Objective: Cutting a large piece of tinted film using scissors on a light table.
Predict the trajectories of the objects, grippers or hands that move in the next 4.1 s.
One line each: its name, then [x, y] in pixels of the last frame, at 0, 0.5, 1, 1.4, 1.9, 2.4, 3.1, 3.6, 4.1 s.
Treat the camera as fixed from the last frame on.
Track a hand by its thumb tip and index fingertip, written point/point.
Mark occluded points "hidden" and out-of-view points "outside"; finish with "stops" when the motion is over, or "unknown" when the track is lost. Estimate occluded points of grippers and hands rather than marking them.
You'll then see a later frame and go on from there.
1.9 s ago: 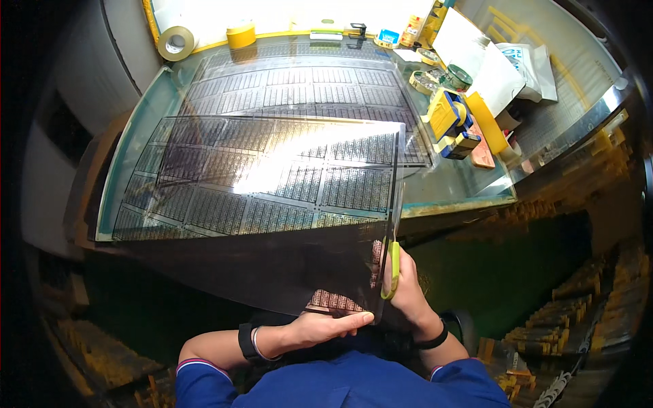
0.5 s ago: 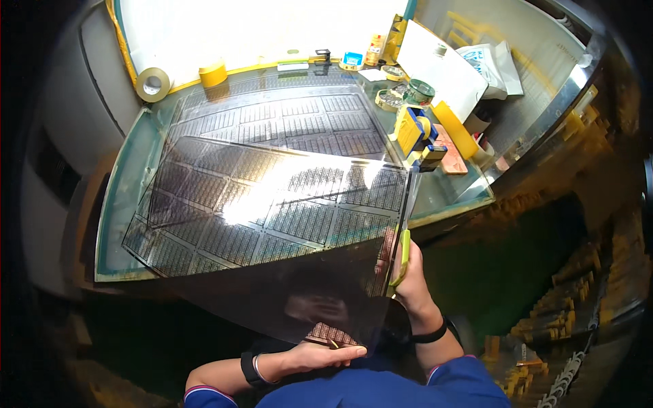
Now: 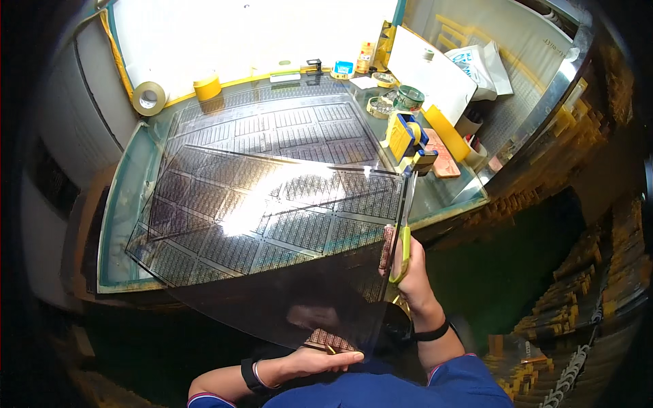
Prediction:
green-handled scissors: [405, 227] [412, 232] [374, 279] [349, 297] [348, 296] [363, 291] [395, 182] [387, 187] hidden
tinted film sheet with fine panel grid: [278, 240] [262, 236] [215, 225] [238, 217] [234, 219] [224, 212] [181, 188] [261, 174] [268, 162]
left hand: [362, 357]/[354, 365] [271, 364]/[262, 373] [265, 313]/[274, 315] [326, 279]/[336, 282] [327, 283]/[338, 288] [297, 293]/[304, 299] [133, 302]/[126, 291] [136, 228]/[124, 207] [208, 250]/[189, 231]
right hand: [387, 245]/[383, 234] [402, 235]/[395, 254] [364, 286]/[356, 297] [343, 304]/[324, 313] [342, 302]/[319, 309] [356, 302]/[350, 312] [385, 182]/[376, 193] [363, 186]/[377, 188] [386, 187]/[397, 172]

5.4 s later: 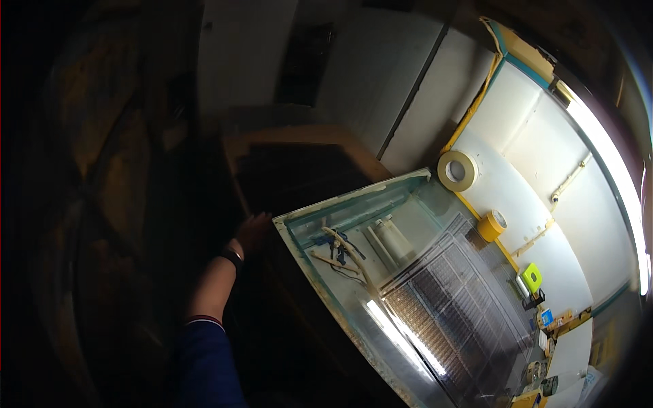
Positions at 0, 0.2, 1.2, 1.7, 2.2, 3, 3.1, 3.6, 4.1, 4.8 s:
tinted film sheet with rows of small dark patterns: [301, 182] [298, 180] [331, 220] [432, 308] [453, 352] [439, 373] [441, 371] [444, 348] [433, 363] [437, 370]
left hand: [265, 235]/[275, 223] [269, 235]/[274, 228] [325, 202]/[334, 194] [382, 401]/[405, 401] outside/[420, 393] [375, 359]/[363, 368] [380, 365]/[371, 370] [388, 392]/[391, 392] outside outside

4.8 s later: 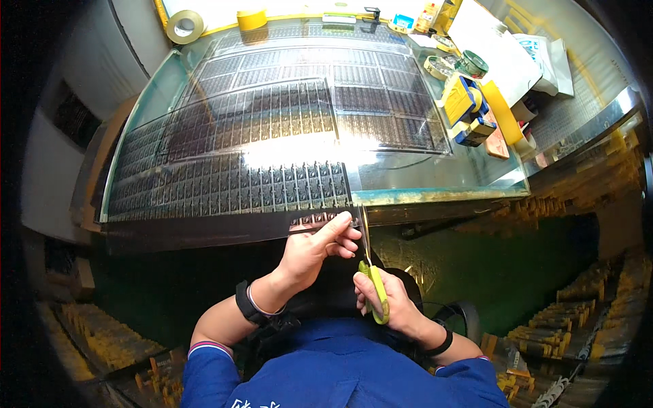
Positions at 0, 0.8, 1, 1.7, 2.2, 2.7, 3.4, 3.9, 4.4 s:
green-handled scissors: [369, 268] [370, 271] [368, 272] [374, 247] [373, 247] [371, 249] [376, 258] [374, 255] [376, 253]
tinted film sheet with rows of small dark patterns: [235, 163] [233, 168] [231, 169] [246, 173] [243, 176] [232, 179] [208, 165] [206, 168] [203, 171]
left hand: [343, 217]/[352, 223] [347, 226]/[354, 228] [346, 229]/[353, 231] [362, 220]/[368, 229] [363, 222]/[369, 229] [360, 224]/[367, 232] [349, 226]/[352, 230] [355, 218]/[357, 230] [358, 217]/[360, 230]
right hand: [357, 276]/[355, 287] [355, 279]/[363, 294] [354, 280]/[364, 297] [366, 249]/[343, 250] [365, 247]/[340, 247] [362, 250]/[340, 250] [371, 257]/[364, 276] [376, 253]/[362, 272] [377, 251]/[360, 267]

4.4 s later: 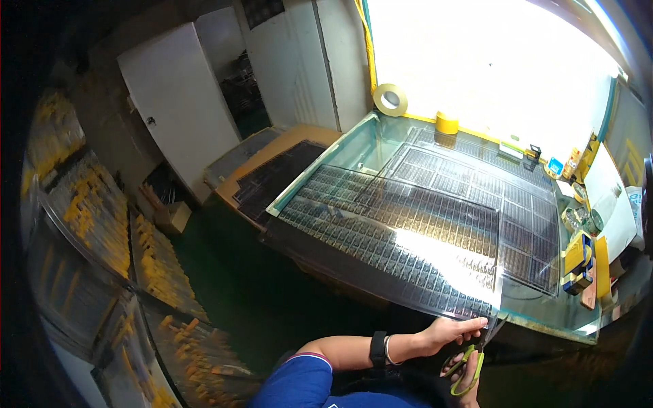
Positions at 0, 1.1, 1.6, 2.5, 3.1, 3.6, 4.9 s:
green-handled scissors: [475, 353] [467, 353] [470, 350] [469, 358] [473, 356] [475, 355] [489, 352]
tinted film sheet with rows of small dark patterns: [393, 237] [428, 249] [424, 249] [422, 252] [424, 257] [424, 260] [431, 270]
left hand: [484, 321]/[478, 331] [478, 321]/[477, 325] [472, 325]/[471, 330] [470, 335]/[468, 342] [469, 348]/[463, 359] [466, 356]/[461, 365] [462, 377]/[455, 386]
right hand: [478, 352]/[458, 360] [461, 352]/[444, 357] [459, 350]/[451, 358] [458, 358]/[453, 374] [464, 357]/[457, 365] [460, 362]/[459, 365] [471, 362]/[474, 359]

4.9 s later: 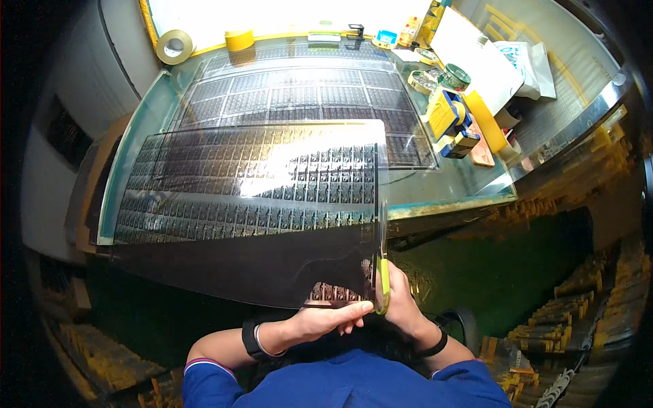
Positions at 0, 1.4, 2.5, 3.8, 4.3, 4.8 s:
green-handled scissors: [384, 260] [393, 241] [422, 216] [361, 274] [367, 265] [379, 261]
tinted film sheet with rows of small dark patterns: [255, 209] [267, 214] [288, 209] [239, 177] [251, 182] [242, 175]
left hand: [367, 305]/[368, 316] [372, 321]/[364, 338] [372, 335]/[357, 351] [336, 229]/[345, 233] [352, 242]/[359, 252] [326, 249]/[332, 250]
right hand: [369, 282]/[371, 276] [383, 250]/[376, 251] [407, 230]/[403, 227] [350, 280]/[347, 296] [355, 267]/[338, 274] [378, 261]/[370, 291]

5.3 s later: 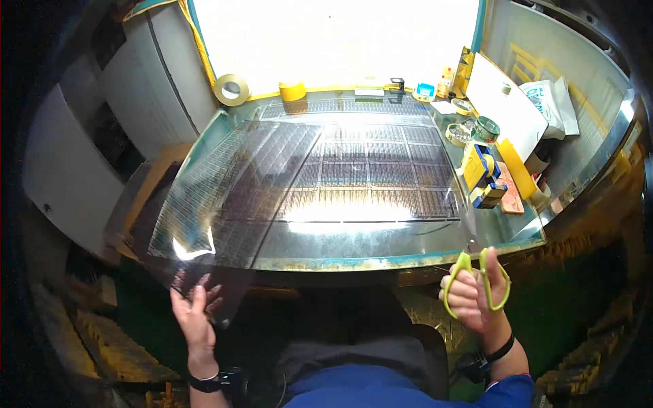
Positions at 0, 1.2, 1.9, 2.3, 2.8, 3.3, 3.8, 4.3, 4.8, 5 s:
green-handled scissors: [474, 255] [423, 304] [397, 314] [397, 305] [397, 304] [397, 304] [398, 316] [401, 323] stops
tinted film sheet with rows of small dark patterns: [230, 204] [282, 218] [298, 226] [303, 227] [303, 232] [303, 237] [299, 230] [299, 229] [290, 234] [291, 237]
left hand: [198, 286]/[186, 271] [327, 293]/[325, 267] [384, 276]/[389, 282] [392, 277]/[396, 283] [399, 282]/[400, 284] [398, 281]/[401, 287] [384, 290]/[387, 288] [381, 295]/[384, 295] [381, 289]/[383, 295] [386, 297]/[388, 303]
right hand: [489, 249]/[471, 286] [416, 309]/[405, 324] [385, 314]/[372, 317] [386, 305]/[371, 312] [386, 303]/[376, 293] [386, 301]/[374, 296] [390, 322]/[380, 333] [388, 330]/[395, 343] [382, 331]/[389, 345] [384, 327]/[390, 341]

